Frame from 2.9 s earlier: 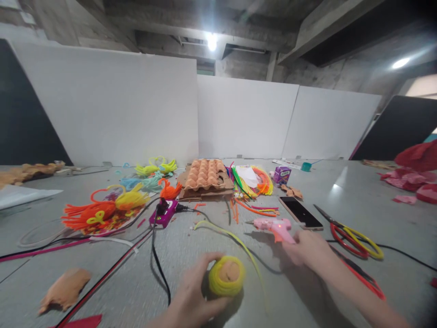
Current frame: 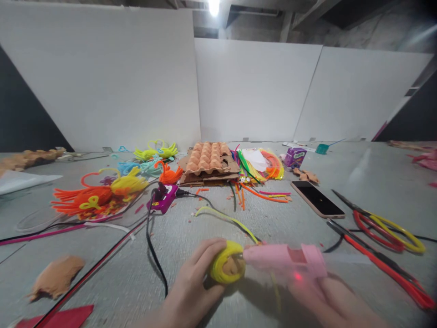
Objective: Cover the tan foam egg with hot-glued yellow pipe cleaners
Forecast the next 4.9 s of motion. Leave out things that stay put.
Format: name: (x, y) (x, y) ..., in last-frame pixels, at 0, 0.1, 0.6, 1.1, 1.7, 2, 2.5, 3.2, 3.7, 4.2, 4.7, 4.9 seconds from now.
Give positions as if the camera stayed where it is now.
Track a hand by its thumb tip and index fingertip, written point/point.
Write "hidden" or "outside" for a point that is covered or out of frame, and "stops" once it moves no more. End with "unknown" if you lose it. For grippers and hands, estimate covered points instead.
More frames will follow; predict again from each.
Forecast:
tan foam egg wrapped in yellow pipe cleaners: (227, 263) (228, 263) (227, 261) (226, 260) (225, 260) (224, 260) (224, 259) (222, 257) (227, 267) (236, 283) (238, 288) (237, 284)
pink hot glue gun: (292, 262) (292, 262) (291, 257) (290, 255) (291, 254) (290, 254) (292, 255) (294, 254) (298, 240) (301, 230) stops
yellow pipe cleaner: (251, 235) (251, 235) (251, 235) (251, 235) (251, 235) (251, 235) (251, 235) (251, 235) (251, 235) (251, 235) (252, 241) (263, 251)
left hand: (212, 281)/(231, 250) (211, 281)/(230, 249) (212, 278)/(229, 247) (215, 277)/(228, 247) (217, 276)/(225, 247) (217, 276)/(225, 247) (221, 272)/(224, 246) (225, 269)/(222, 246) (215, 285)/(227, 253) (220, 296)/(234, 267) (238, 319)/(237, 272) (222, 304)/(236, 268)
right hand: (291, 277)/(284, 272) (291, 276)/(284, 273) (287, 273)/(281, 270) (288, 269)/(283, 272) (287, 268)/(286, 279) (286, 267)/(287, 283) (288, 269)/(284, 274) (294, 272)/(292, 283) unknown

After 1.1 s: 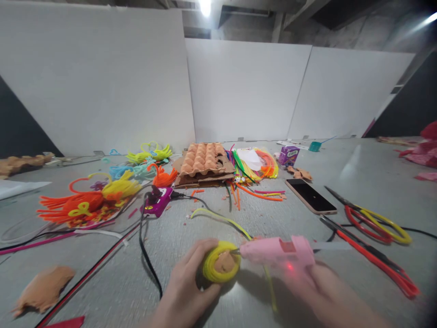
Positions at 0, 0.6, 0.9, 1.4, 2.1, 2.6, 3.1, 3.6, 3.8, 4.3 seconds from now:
tan foam egg wrapped in yellow pipe cleaners: (221, 262) (221, 262) (220, 262) (219, 261) (218, 259) (223, 269) (232, 285) (234, 290) (233, 286) (229, 278)
pink hot glue gun: (283, 254) (283, 253) (283, 253) (284, 254) (286, 254) (291, 239) (294, 228) stops
yellow pipe cleaner: (246, 233) (246, 233) (246, 233) (246, 233) (246, 233) (246, 233) (246, 233) (248, 241) (258, 251) (286, 279)
left hand: (211, 280)/(223, 249) (212, 279)/(221, 249) (213, 278)/(220, 250) (217, 275)/(219, 248) (220, 272)/(217, 248) (211, 288)/(222, 255) (216, 299)/(229, 269) (234, 322)/(232, 273) (219, 307)/(231, 270) (216, 299)/(221, 261)
right hand: (282, 268)/(278, 271) (281, 267)/(281, 278) (280, 266)/(282, 282) (282, 268)/(279, 273) (288, 271)/(287, 282) unknown

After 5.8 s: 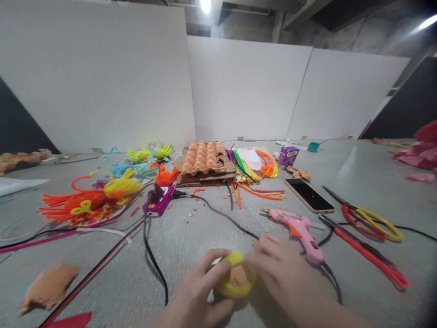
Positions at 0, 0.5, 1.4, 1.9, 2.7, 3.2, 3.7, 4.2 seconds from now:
tan foam egg wrapped in yellow pipe cleaners: (236, 276) (234, 274) (233, 271) (232, 272) (233, 280) (239, 295) (239, 296) (232, 282)
left hand: (222, 295)/(239, 269) (224, 290)/(236, 270) (224, 287)/(232, 268) (222, 286)/(232, 267) (214, 308)/(229, 264) (236, 325)/(243, 273) (238, 321)/(242, 280) (224, 289)/(234, 266)
right hand: (253, 266)/(246, 277) (256, 265)/(246, 261) (258, 268)/(248, 272) (259, 269)/(248, 275) (259, 267)/(251, 277) (258, 271)/(247, 285) (257, 272)/(250, 286) (260, 263)/(254, 271)

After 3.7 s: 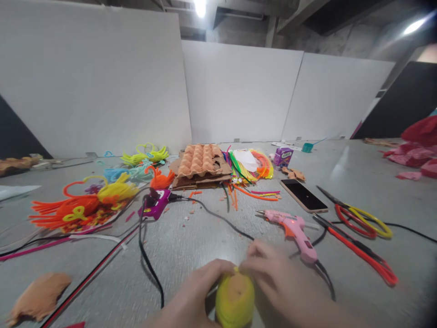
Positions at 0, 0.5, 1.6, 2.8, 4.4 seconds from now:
tan foam egg wrapped in yellow pipe cleaners: (235, 299) (228, 285) (223, 279) (232, 282) (236, 283)
yellow pipe cleaner: hidden hidden (248, 285) hidden (287, 250)
left hand: (234, 325)/(238, 283) (221, 293)/(230, 269) (221, 292)/(225, 267) (225, 301)/(219, 280) (220, 297)/(229, 283)
right hand: (253, 274)/(246, 289) (255, 265)/(250, 274) (243, 285)/(235, 282) (249, 292)/(240, 277) (350, 252)/(323, 234)

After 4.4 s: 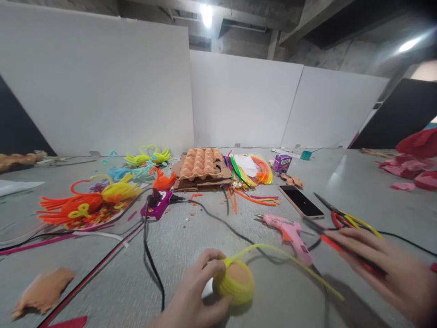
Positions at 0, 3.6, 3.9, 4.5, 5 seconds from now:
yellow pipe cleaner: (284, 252) (264, 230) (263, 228) (260, 225) (270, 233)
red-handled metal tongs: (348, 250) hidden (272, 275) (268, 282) (267, 284)
left hand: (219, 296)/(228, 283) (226, 306)/(236, 277) (227, 300)/(234, 275) (229, 300)/(233, 276) (229, 303)/(238, 274)

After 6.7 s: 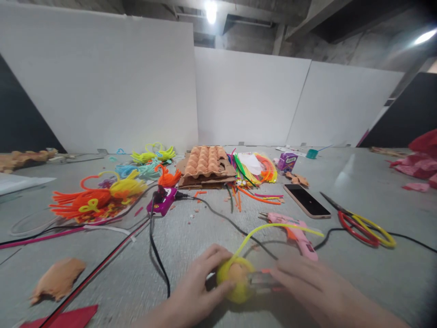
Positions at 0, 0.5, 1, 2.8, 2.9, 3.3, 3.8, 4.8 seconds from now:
tan foam egg wrapped in yellow pipe cleaners: (236, 280) (235, 279) (235, 279) (235, 283) (234, 281) (231, 275) (230, 273) (228, 271)
pink hot glue gun: (294, 230) (294, 230) (294, 230) (294, 230) (294, 230) (294, 230) (295, 231) (328, 222)
yellow pipe cleaner: (273, 225) (272, 226) (271, 225) (257, 220) (256, 220) (253, 218) (253, 216) (253, 213)
red-handled metal tongs: (275, 280) (270, 277) (270, 277) (398, 264) (398, 264) (398, 264) (398, 264) hidden
left hand: (231, 283)/(240, 268) (231, 282)/(240, 270) (233, 279)/(240, 269) (227, 303)/(237, 270) (227, 299)/(235, 269) (226, 292)/(233, 265) (226, 288)/(232, 261) (224, 286)/(230, 256)
right hand: (294, 286)/(269, 277) (288, 279)/(266, 279) (285, 284)/(260, 279) (373, 253)/(356, 238) unknown

